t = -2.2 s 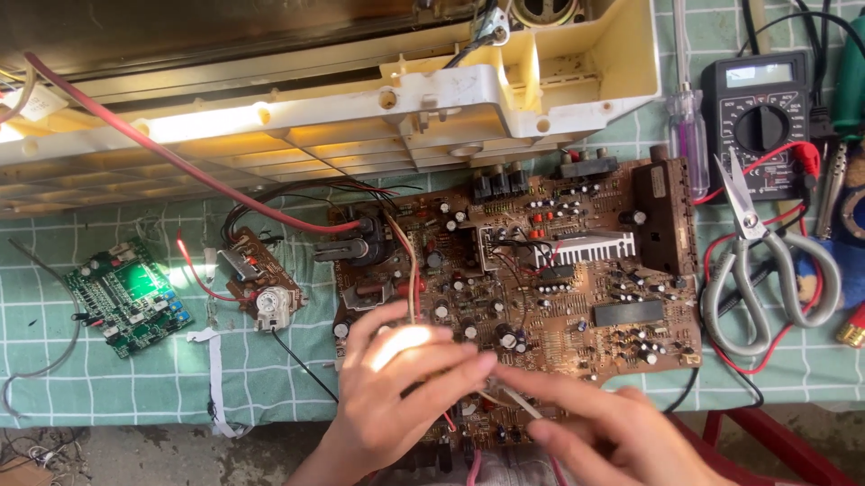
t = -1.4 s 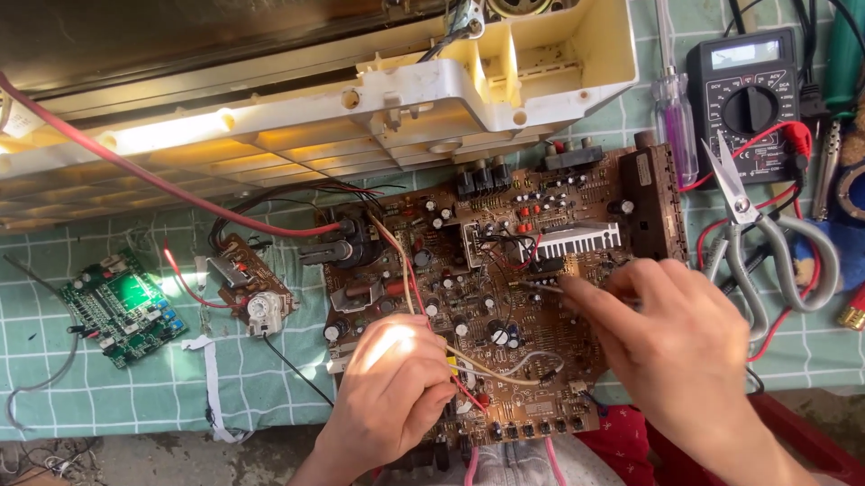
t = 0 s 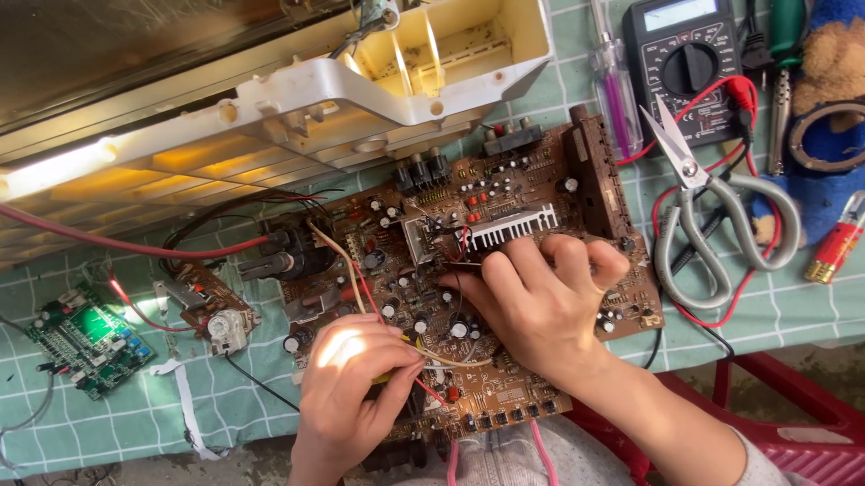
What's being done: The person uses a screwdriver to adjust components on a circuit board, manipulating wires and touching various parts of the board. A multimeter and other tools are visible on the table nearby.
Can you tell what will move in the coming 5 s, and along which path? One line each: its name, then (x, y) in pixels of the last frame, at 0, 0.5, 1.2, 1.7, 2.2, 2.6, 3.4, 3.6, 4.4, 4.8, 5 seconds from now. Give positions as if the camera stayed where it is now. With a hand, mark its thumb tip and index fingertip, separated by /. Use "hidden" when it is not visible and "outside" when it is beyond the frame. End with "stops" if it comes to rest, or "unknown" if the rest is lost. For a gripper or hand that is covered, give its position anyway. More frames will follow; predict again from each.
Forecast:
small screwdriver with clear and red handle: (487, 267) (486, 273) (488, 274) (490, 275) (495, 275) (493, 273) (484, 262) (482, 267) (491, 274) (500, 355) (477, 386)
left hand: (418, 362)/(410, 357) (418, 363)/(411, 357) (419, 363)/(410, 357) (419, 364)/(411, 357) (422, 362)/(409, 356) (421, 362)/(408, 356) (416, 363)/(404, 359) (414, 362)/(403, 360) (416, 363)/(404, 357) (445, 399)/(436, 379) (414, 423)/(430, 399)
right hand: (437, 270)/(507, 290) (439, 267)/(504, 288) (439, 265)/(506, 286) (439, 265)/(508, 289) (441, 263)/(507, 285) (447, 268)/(505, 280) (444, 273)/(500, 274) (440, 270)/(498, 279) (439, 273)/(499, 287) (458, 366)/(501, 355) (438, 400)/(473, 386)

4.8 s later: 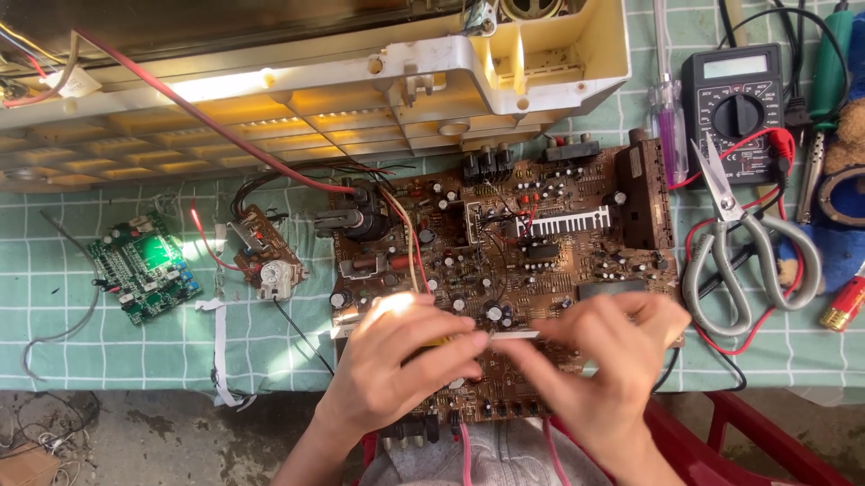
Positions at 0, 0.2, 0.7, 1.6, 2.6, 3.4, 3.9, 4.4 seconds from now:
small screwdriver with clear and red handle: (538, 333) (514, 356) (516, 327) (520, 284) (528, 290) (564, 321) (569, 330) (569, 337)
left hand: (479, 367)/(478, 342) (459, 372)/(475, 355) (453, 340)/(467, 328) (451, 336)/(461, 325) (458, 336)/(463, 321) (448, 267)/(463, 284) (487, 274)/(492, 275) (489, 270)/(490, 265)
right hand: (496, 338)/(538, 334) (476, 362)/(509, 357) (529, 282)/(521, 270) (539, 290)/(522, 272) (544, 292)/(528, 281) (572, 320)/(566, 308) (574, 331)/(565, 324) (573, 339)/(566, 331)

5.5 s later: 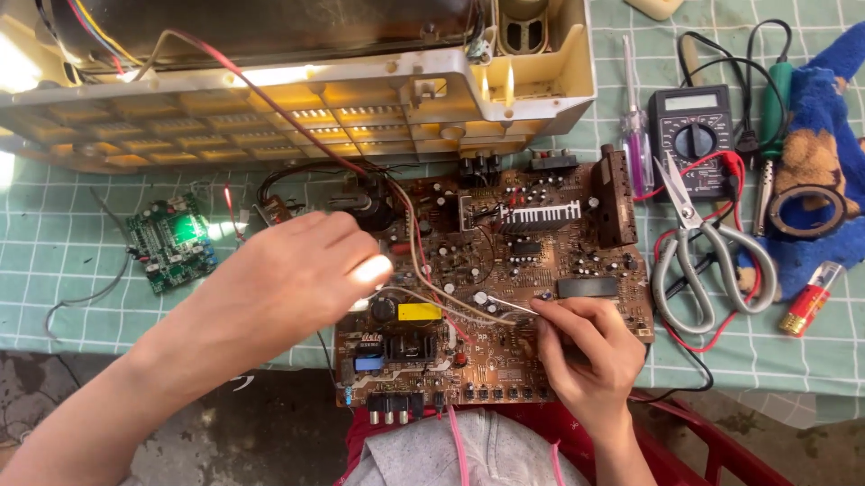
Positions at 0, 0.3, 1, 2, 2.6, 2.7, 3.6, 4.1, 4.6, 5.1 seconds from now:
small screwdriver with clear and red handle: (539, 315) (515, 339) (528, 329) (541, 316) (548, 299) stops
left hand: (341, 265)/(358, 282) (433, 334)/(449, 315) (391, 312)/(400, 289) (418, 256)/(422, 264) (434, 251)/(425, 287) (428, 246)/(420, 273) (452, 263)/(424, 291) (448, 277)/(419, 292) (443, 268)/(412, 285) (437, 259)/(413, 268)
right hand: (546, 314)/(539, 302) (530, 342)/(524, 329) (544, 332)/(536, 319) (550, 318)/(549, 306) (549, 304)/(556, 292) (549, 304)/(555, 293) (548, 305)/(552, 294) stops

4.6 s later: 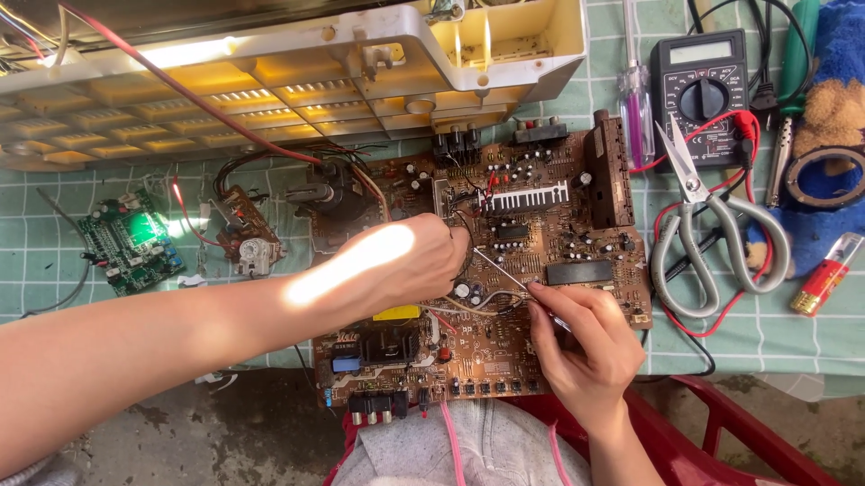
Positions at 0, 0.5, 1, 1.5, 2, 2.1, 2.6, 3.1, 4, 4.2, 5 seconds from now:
left hand: (425, 253)/(390, 276) (417, 245)/(390, 257) (402, 228)/(386, 273) (419, 237)/(381, 271) (421, 229)/(387, 272) (421, 230)/(386, 269) (429, 232)/(394, 253) (399, 221)/(380, 255) (413, 236)/(382, 246) (399, 237)/(402, 241) (410, 239)/(419, 248)

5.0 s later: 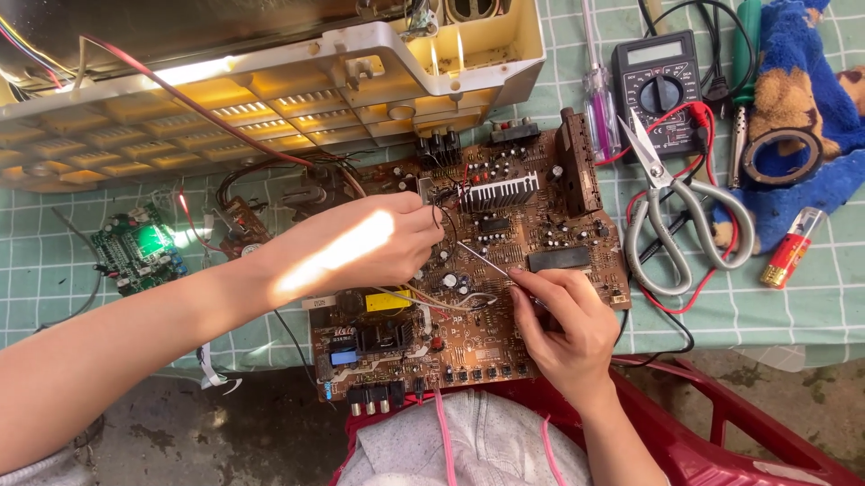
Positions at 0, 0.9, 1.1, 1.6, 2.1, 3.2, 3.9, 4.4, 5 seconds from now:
small screwdriver with clear and red handle: (518, 281) (513, 280) (514, 280) (520, 283) (537, 290) (592, 317) (600, 324) (586, 332) (468, 376)
beige and white cable pair: (408, 286) (408, 286) (408, 286) (408, 286) (408, 286) (258, 262) (284, 253) stops
left hand: (399, 235)/(407, 243) (408, 242)/(410, 238) (403, 238)/(410, 236) (364, 240)/(377, 253) (277, 284)/(271, 254) (202, 306)/(241, 287) (319, 312)/(296, 273) (348, 344)/(338, 291) (356, 310)/(344, 282)
right hand: (516, 287)/(510, 275) (510, 283)/(506, 272) (513, 284)/(506, 273) (519, 287)/(522, 270) (538, 296)/(542, 286) (584, 288)/(605, 318) (617, 327)/(585, 270) (627, 367)/(598, 278) (444, 356)/(458, 370)

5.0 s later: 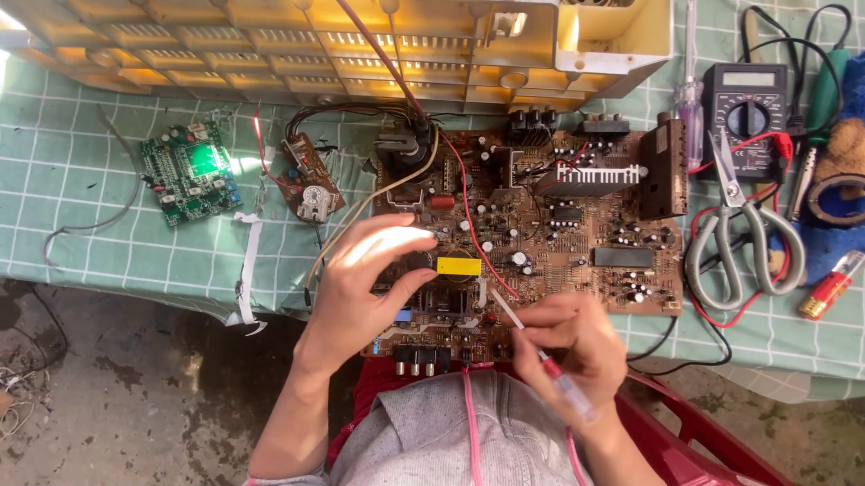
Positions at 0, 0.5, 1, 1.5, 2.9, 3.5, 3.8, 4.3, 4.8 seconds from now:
small screwdriver with clear and red handle: (542, 355) (506, 341) (500, 353) (498, 353) (452, 332) (456, 337) (469, 326) (471, 307) (475, 301)
beige and white cable pair: (365, 204) (365, 204) (365, 204) (365, 204) (365, 204) (365, 204) (365, 204) (356, 197) (404, 227)
left hand: (435, 273)/(431, 242) (400, 264)/(400, 239) (405, 262)/(412, 236) (411, 269)/(418, 243) (365, 258)/(389, 269) (363, 264)/(393, 284) (358, 268)/(388, 283) (393, 280)/(374, 255) (391, 266)/(393, 235)
right hand: (518, 332)/(531, 347) (483, 322)/(496, 324) (477, 326)/(485, 323) (473, 324)/(481, 321) (427, 302)/(435, 305) (430, 307)/(433, 300) (431, 314)/(441, 312) (431, 305)/(447, 295) (454, 299)/(456, 281)

